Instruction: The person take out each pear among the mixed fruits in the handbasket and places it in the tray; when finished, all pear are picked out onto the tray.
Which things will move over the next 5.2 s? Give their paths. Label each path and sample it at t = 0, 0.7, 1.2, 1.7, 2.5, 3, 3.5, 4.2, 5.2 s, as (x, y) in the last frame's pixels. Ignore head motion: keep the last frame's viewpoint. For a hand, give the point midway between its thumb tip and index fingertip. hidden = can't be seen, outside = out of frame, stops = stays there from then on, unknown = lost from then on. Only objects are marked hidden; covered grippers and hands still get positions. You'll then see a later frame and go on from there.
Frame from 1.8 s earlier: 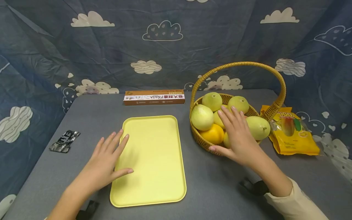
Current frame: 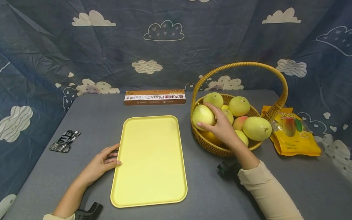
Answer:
yellow-green pear: (203, 117) (207, 117) (209, 115) (210, 115) (159, 117) (142, 121) (141, 123) stops
right hand: (205, 113) (210, 113) (215, 112) (216, 112) (165, 115) (146, 118) (146, 121) (145, 121) (152, 120)

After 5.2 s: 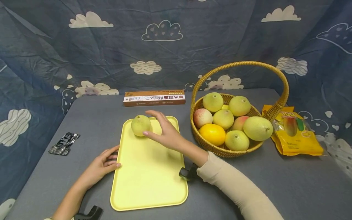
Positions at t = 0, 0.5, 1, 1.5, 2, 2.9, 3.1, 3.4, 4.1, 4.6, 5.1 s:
right hand: (151, 122) (202, 128) (249, 125) (258, 125) (261, 123) (262, 126) (262, 126) (261, 127) (262, 127) (263, 129) (261, 130)

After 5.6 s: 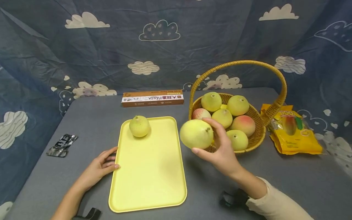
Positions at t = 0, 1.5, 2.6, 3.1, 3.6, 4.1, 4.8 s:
oblong yellow-green pear: (197, 134) (159, 124) stops
right hand: (203, 133) (164, 121) (172, 120) (209, 120) (235, 107) (241, 102) (243, 100)

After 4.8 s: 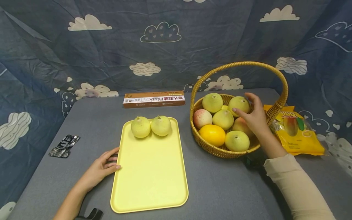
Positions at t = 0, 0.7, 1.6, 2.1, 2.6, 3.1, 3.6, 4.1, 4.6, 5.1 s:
yellow-green pear: (239, 106) (239, 106) (243, 112) (212, 122) (156, 140) (149, 149) (144, 150) stops
right hand: (244, 101) (242, 102) (245, 107) (215, 120) (158, 137) (150, 146) (146, 148) (156, 142) (199, 122) (215, 93)

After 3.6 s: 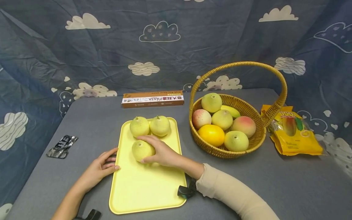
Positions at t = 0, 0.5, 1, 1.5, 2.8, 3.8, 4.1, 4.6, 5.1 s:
yellow-green pear: (212, 103) (212, 103) (212, 103) (212, 103) (211, 102) (214, 99) (219, 98) (203, 118) (171, 146)
right hand: (145, 149) (155, 143) (199, 123) (215, 93) (214, 97) (216, 94) (221, 93) (206, 115) (173, 144)

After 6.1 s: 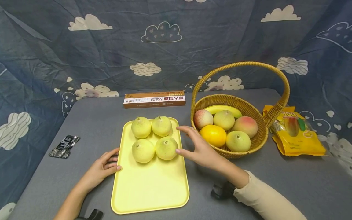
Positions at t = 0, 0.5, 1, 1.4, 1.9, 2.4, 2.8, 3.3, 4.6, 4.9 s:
yellow-green pear: (238, 141) (238, 141) (238, 141) (238, 141) (238, 142) (238, 141) (240, 135) (202, 160) (144, 181) (143, 182)
right hand: (182, 139) (228, 131) (238, 134) (239, 136) (238, 139) (238, 139) (242, 133) (205, 156) (143, 178) (145, 176)

